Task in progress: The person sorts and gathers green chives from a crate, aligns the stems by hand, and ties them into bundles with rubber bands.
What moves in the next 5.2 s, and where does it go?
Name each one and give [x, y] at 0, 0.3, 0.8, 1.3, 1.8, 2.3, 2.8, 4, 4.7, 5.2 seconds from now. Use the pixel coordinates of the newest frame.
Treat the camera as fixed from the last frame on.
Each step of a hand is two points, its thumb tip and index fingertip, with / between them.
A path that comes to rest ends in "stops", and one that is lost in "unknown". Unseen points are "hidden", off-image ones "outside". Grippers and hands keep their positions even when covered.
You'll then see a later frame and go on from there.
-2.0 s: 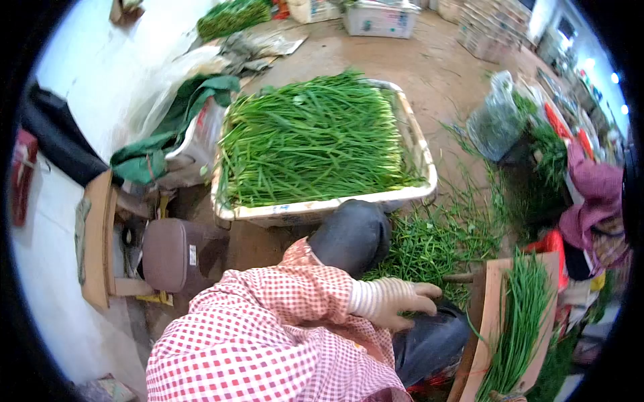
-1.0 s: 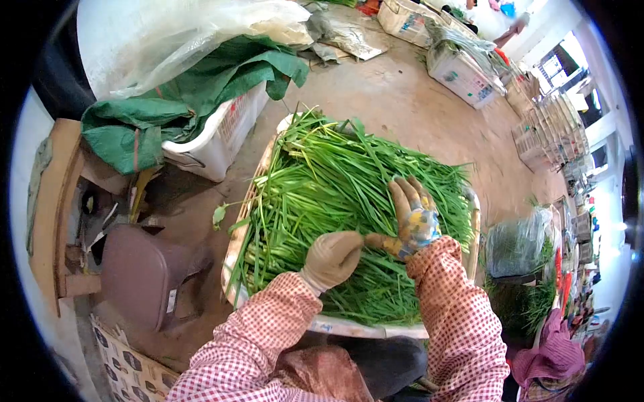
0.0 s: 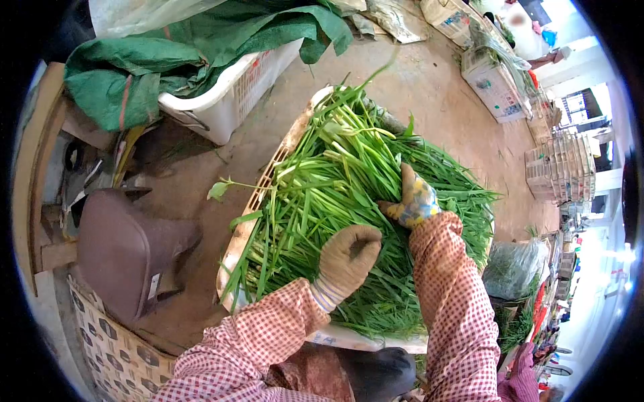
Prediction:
bunch of green chives: [374, 171] [387, 165] [369, 208] [354, 189] [383, 235] [455, 300] [508, 358] outside outside outside
left hand: [375, 245]/[375, 233] [368, 225]/[329, 180] [348, 218]/[336, 194] [346, 221]/[341, 194] [390, 301]/[398, 234] [406, 227]/[411, 187] [397, 211]/[397, 176] outside outside outside
right hand: [384, 205]/[405, 165] [390, 198]/[411, 162] [385, 250]/[391, 204] [344, 229]/[343, 142] [372, 251]/[386, 210] [457, 319]/[468, 288] [546, 379]/[550, 368] outside outside outside

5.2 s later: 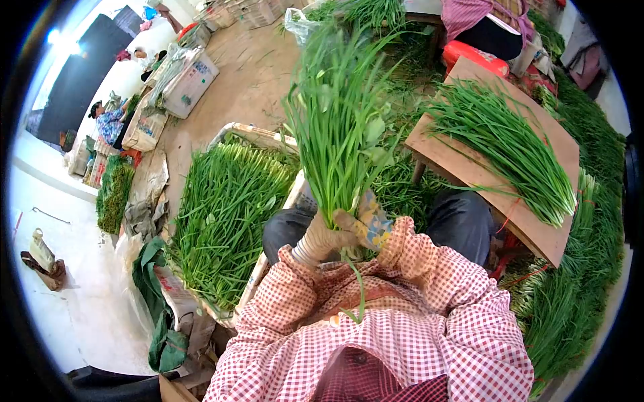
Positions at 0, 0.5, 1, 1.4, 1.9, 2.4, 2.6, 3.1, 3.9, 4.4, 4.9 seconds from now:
bunch of green chives: [337, 136] [321, 161] [302, 173] [277, 178] [283, 179] [322, 188] [318, 190] [250, 173] [342, 201] [319, 205] [229, 165]
left hand: [356, 236]/[355, 195] [334, 259]/[336, 225] [317, 247]/[320, 220] [292, 265]/[292, 230] [307, 272]/[305, 235] [337, 277]/[339, 245] [335, 275]/[338, 245] [281, 244]/[281, 208] [318, 258]/[331, 245] [315, 281]/[318, 239] [248, 237]/[247, 199]
right hand: [337, 211]/[345, 173] [392, 157]/[389, 134] [397, 166]/[392, 153] [445, 99]/[446, 86] [315, 171]/[310, 145] [326, 149]/[333, 136] [329, 153]/[334, 146] [421, 190]/[415, 168] [330, 153]/[318, 135] [339, 133]/[324, 127] [457, 99]/[457, 92]

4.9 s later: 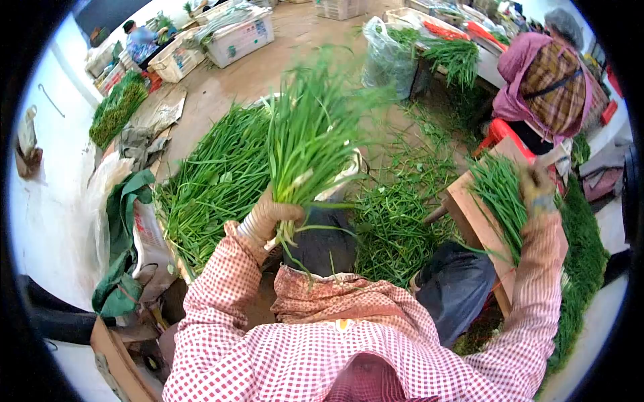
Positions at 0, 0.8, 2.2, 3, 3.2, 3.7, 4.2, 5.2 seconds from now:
bunch of green chives: [312, 136] [386, 213] [461, 167] [380, 244] [382, 269] [368, 270] [368, 271] [366, 280]
left hand: [303, 217]/[309, 178] [320, 276]/[325, 225] [374, 223]/[383, 224] [355, 298]/[373, 267] [355, 323]/[371, 295] [355, 320]/[365, 295] [359, 311]/[365, 286] [358, 313]/[364, 286]
right hand: [511, 175]/[511, 170] [425, 229]/[378, 202] [449, 170]/[455, 147] [454, 235]/[404, 211] [442, 218]/[413, 207] [491, 170]/[484, 175] [395, 248]/[389, 237] [369, 261]/[360, 253]

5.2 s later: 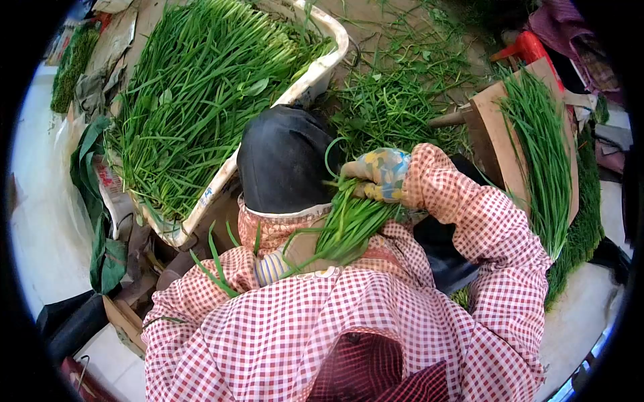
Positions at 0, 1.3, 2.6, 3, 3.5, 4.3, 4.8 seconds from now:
bunch of green chives: [352, 221] [335, 203] [342, 204] [344, 209] [355, 203] [312, 167] [376, 217]
left hand: [341, 267]/[350, 225] [327, 268]/[325, 234] [325, 262]/[318, 217] [325, 260]/[318, 209] [336, 262]/[329, 214] [305, 241]/[290, 194] [330, 263]/[329, 192]
right hand: [357, 197]/[345, 181] [384, 184]/[390, 145] [395, 171]/[386, 145] [383, 186]/[376, 155] [403, 123]/[409, 102] [430, 116]/[394, 113] [471, 139]/[434, 128]

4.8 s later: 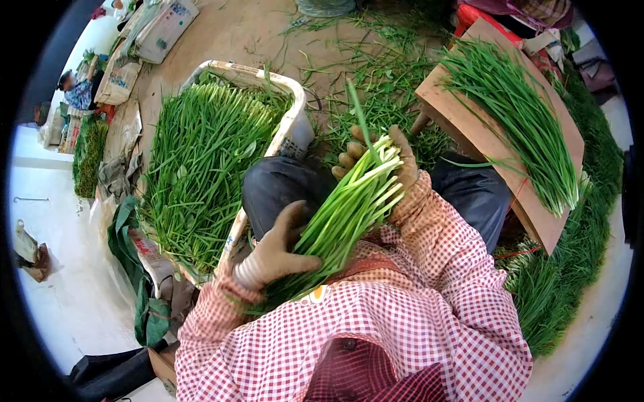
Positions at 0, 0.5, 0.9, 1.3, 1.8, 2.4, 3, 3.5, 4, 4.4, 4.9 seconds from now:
bunch of green chives: [342, 216] [347, 224] [317, 214] [329, 211] [338, 211] [339, 215] [340, 212] [333, 210] [316, 214] [314, 214] [325, 215]
left hand: [318, 265]/[309, 211] [337, 277]/[340, 231] [326, 254]/[317, 222] [338, 255]/[316, 230] [335, 258]/[319, 234] [341, 255]/[321, 235] [333, 253]/[317, 227] [329, 253]/[319, 230] [300, 240]/[316, 226] [297, 232]/[315, 223] [311, 240]/[315, 225]
right hand: [402, 124]/[360, 130] [374, 104]/[360, 116] [401, 127]/[397, 124] [344, 205]/[347, 180] [408, 115]/[407, 118] [344, 179]/[349, 171] [375, 65]/[380, 57] [364, 166]/[357, 150] [426, 56]/[429, 45] [336, 147]/[335, 129] [336, 201]/[346, 175]

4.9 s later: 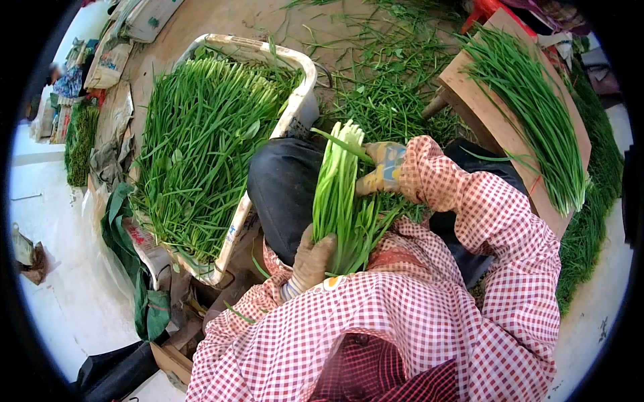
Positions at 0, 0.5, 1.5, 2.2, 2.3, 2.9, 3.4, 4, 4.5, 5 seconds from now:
bunch of green chives: [342, 206] [346, 206] [340, 208] [338, 206] [335, 206] [339, 205] [336, 204] [338, 199] [330, 203] [327, 208]
left hand: [329, 235]/[330, 217] [327, 224]/[335, 212] [317, 223]/[334, 212] [312, 229]/[326, 213] [311, 231]/[325, 214] [315, 229]/[329, 213] [308, 228]/[329, 217] [310, 223]/[331, 216] [302, 227]/[326, 217] [299, 235]/[318, 220]
right hand: [355, 191]/[364, 161] [370, 152]/[365, 141] [376, 243]/[374, 243] [377, 75]/[385, 60] [371, 110]/[373, 106] [404, 99]/[402, 89] [408, 70]/[404, 52] [353, 128]/[343, 109] [408, 197]/[399, 198] [443, 126]/[449, 116]

